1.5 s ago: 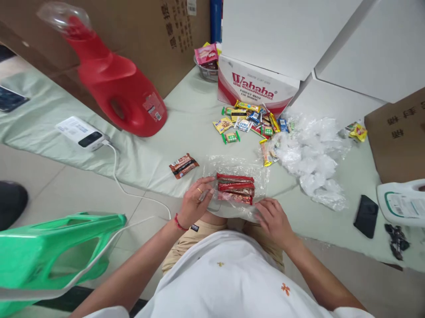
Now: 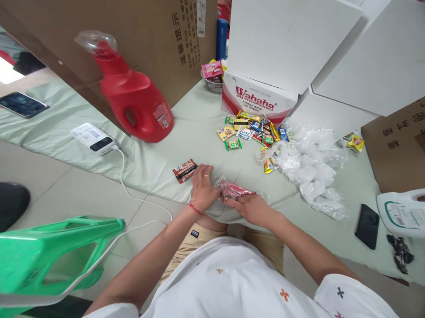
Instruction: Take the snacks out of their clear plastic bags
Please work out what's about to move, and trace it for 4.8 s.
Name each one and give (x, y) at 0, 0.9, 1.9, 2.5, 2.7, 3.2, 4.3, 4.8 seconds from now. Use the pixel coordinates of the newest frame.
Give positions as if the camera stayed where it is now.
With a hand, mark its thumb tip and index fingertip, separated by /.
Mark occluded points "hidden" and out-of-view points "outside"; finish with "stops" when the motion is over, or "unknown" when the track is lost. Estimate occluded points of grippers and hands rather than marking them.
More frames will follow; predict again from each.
red snack bars: (236, 191) (241, 190) (242, 197) (243, 196) (240, 195) (240, 195) (254, 193) (306, 190)
clear plastic wrap: (238, 191) (243, 192) (241, 197) (243, 196) (240, 195) (240, 193) (253, 192) (305, 190)
left hand: (220, 182)/(217, 173) (228, 194)/(234, 188) (236, 196)/(244, 190) (240, 196)/(244, 197) (239, 194)/(241, 200) (237, 214)/(244, 202) (255, 192)/(252, 191) (268, 194)/(263, 193)
right hand: (237, 208)/(225, 200) (236, 207)/(228, 200) (246, 198)/(242, 200) (251, 201)/(244, 191) (245, 214)/(236, 195) (247, 196)/(243, 195) (260, 204)/(255, 191) (313, 199)/(312, 193)

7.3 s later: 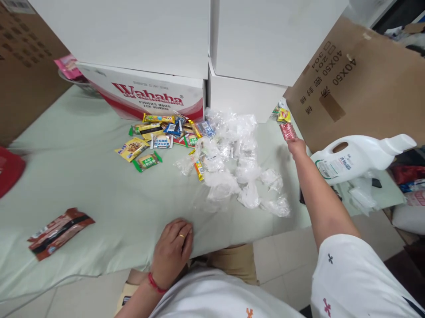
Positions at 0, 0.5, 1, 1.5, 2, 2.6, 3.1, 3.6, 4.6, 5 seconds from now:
red snack bars: (288, 132) (282, 121) (276, 115) stops
clear plastic wrap: (288, 132) (282, 121) (276, 115) stops
clear plastic wrap: (276, 206) (276, 206) (276, 206) (274, 208) (177, 230) (160, 222) (156, 222) (163, 221) (167, 220) (175, 216)
left hand: (190, 232)/(195, 228) (188, 229)/(194, 226) (189, 228)/(196, 223) (185, 234)/(192, 231) (176, 245)/(189, 228) (142, 227)/(147, 239) (138, 232)/(156, 253) (104, 239)/(110, 242) (187, 216)/(185, 214) (184, 212)/(188, 214)
right hand: (290, 143)/(290, 142) (280, 129)/(285, 126) (279, 114)/(278, 117) (283, 212)/(283, 211) (194, 237)/(203, 234) (219, 229)/(206, 227) (180, 213)/(187, 207) (212, 198)/(220, 198) (211, 207)/(217, 203) (220, 210)/(224, 209)

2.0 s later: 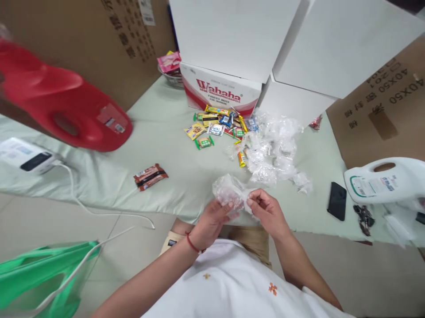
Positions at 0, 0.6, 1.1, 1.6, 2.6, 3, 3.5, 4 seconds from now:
clear plastic wrap: (231, 193) (215, 186) (215, 185) (217, 186) (219, 187) (223, 185) (224, 203) (206, 200)
left hand: (234, 202)/(236, 196) (207, 185)/(203, 196) (203, 187)/(208, 208) (180, 187)/(178, 192) (231, 189)/(227, 188) (228, 186)/(229, 189) (206, 181)/(206, 186) (162, 191)/(158, 187)
right hand: (247, 200)/(249, 202) (251, 207)/(241, 203) (233, 183)/(233, 181) (254, 179)/(256, 183) (253, 186)/(253, 186) (258, 191)/(258, 193) (248, 183)/(250, 187) (240, 180)/(244, 186)

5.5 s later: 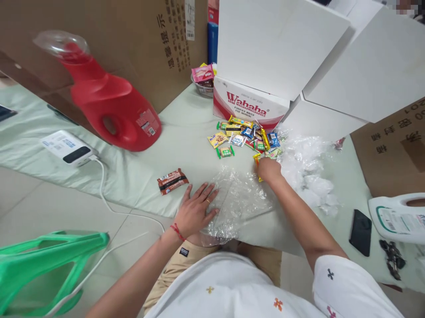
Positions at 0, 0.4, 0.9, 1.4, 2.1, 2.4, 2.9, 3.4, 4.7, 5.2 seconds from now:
clear plastic wrap: (236, 203) (236, 203) (236, 203) (236, 203) (236, 203) (236, 203) (236, 203) (236, 203) (235, 188) (234, 197)
yellow snack bars: (259, 167) (264, 132) (271, 154) (305, 132) (296, 270) (275, 217) (232, 193) (233, 200) (242, 196) (238, 195)
left hand: (216, 208)/(219, 191) (215, 207)/(219, 191) (215, 207)/(219, 192) (217, 208)/(218, 187) (217, 211)/(218, 187) (212, 216)/(213, 192) (206, 238)/(209, 221) (204, 239)/(211, 240) (233, 205)/(240, 199) (230, 207)/(235, 207)
right hand: (257, 166)/(261, 165) (262, 138)/(270, 135) (278, 158)/(274, 152) (287, 145)/(289, 138) (315, 276)/(308, 271) (278, 227)/(278, 225) (235, 198)/(236, 192) (240, 214)/(235, 190) (241, 172)/(240, 163) (241, 207)/(235, 206)

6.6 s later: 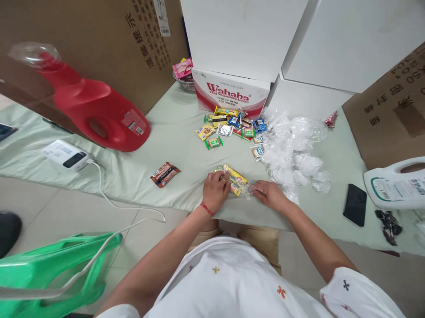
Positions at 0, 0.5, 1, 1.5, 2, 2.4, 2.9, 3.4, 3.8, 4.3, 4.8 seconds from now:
clear plastic wrap: (236, 182) (240, 189) (236, 186) (235, 185) (235, 183) (229, 176) (259, 197) (342, 150) (331, 147) (331, 125) (336, 127)
yellow snack bars: (234, 180) (236, 183) (236, 187) (234, 186) (235, 184) (230, 177) (261, 198) (343, 150) (331, 147) (331, 125) (336, 127)
clear plastic wrap: hidden hidden hidden hidden hidden hidden hidden hidden hidden (314, 156) (292, 168)
left hand: (230, 181)/(230, 174) (230, 180)/(233, 174) (230, 186)/(238, 184) (234, 182)/(238, 182) (233, 199)/(236, 183) (223, 183)/(228, 173) (246, 192)/(244, 172) (233, 190)/(232, 179) (234, 194)/(237, 187) (234, 195)/(238, 190) (235, 194)/(239, 193)
right hand: (254, 192)/(246, 189) (266, 197)/(253, 190) (238, 181)/(237, 183) (250, 183)/(241, 178) (239, 191)/(231, 187) (236, 185)/(229, 175) (263, 200)/(261, 192) (339, 144)/(337, 146) (328, 153)/(333, 152) (322, 130)/(323, 131) unknown

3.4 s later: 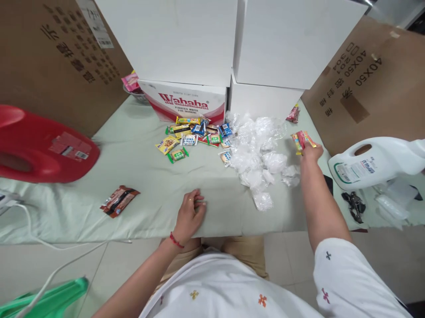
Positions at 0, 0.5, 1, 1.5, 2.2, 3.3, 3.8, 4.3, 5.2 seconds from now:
clear plastic wrap: (303, 142) (294, 141) (292, 119) (297, 121) stops
yellow snack bars: (303, 142) (294, 141) (292, 119) (297, 121) stops
clear plastic wrap: hidden hidden (286, 150) (265, 166) (213, 205) (198, 195) (191, 191) (202, 191) (201, 193)
left hand: (203, 202)/(200, 191) (204, 207)/(206, 198) (204, 208)/(209, 201) (204, 207)/(209, 204) (205, 199)/(207, 201) (158, 199)/(158, 198) (183, 204)/(189, 205) (184, 196)/(187, 202) (188, 209)/(195, 205)
right hand: (302, 137)/(301, 139) (295, 146)/(300, 145) (288, 125)/(289, 126) unknown

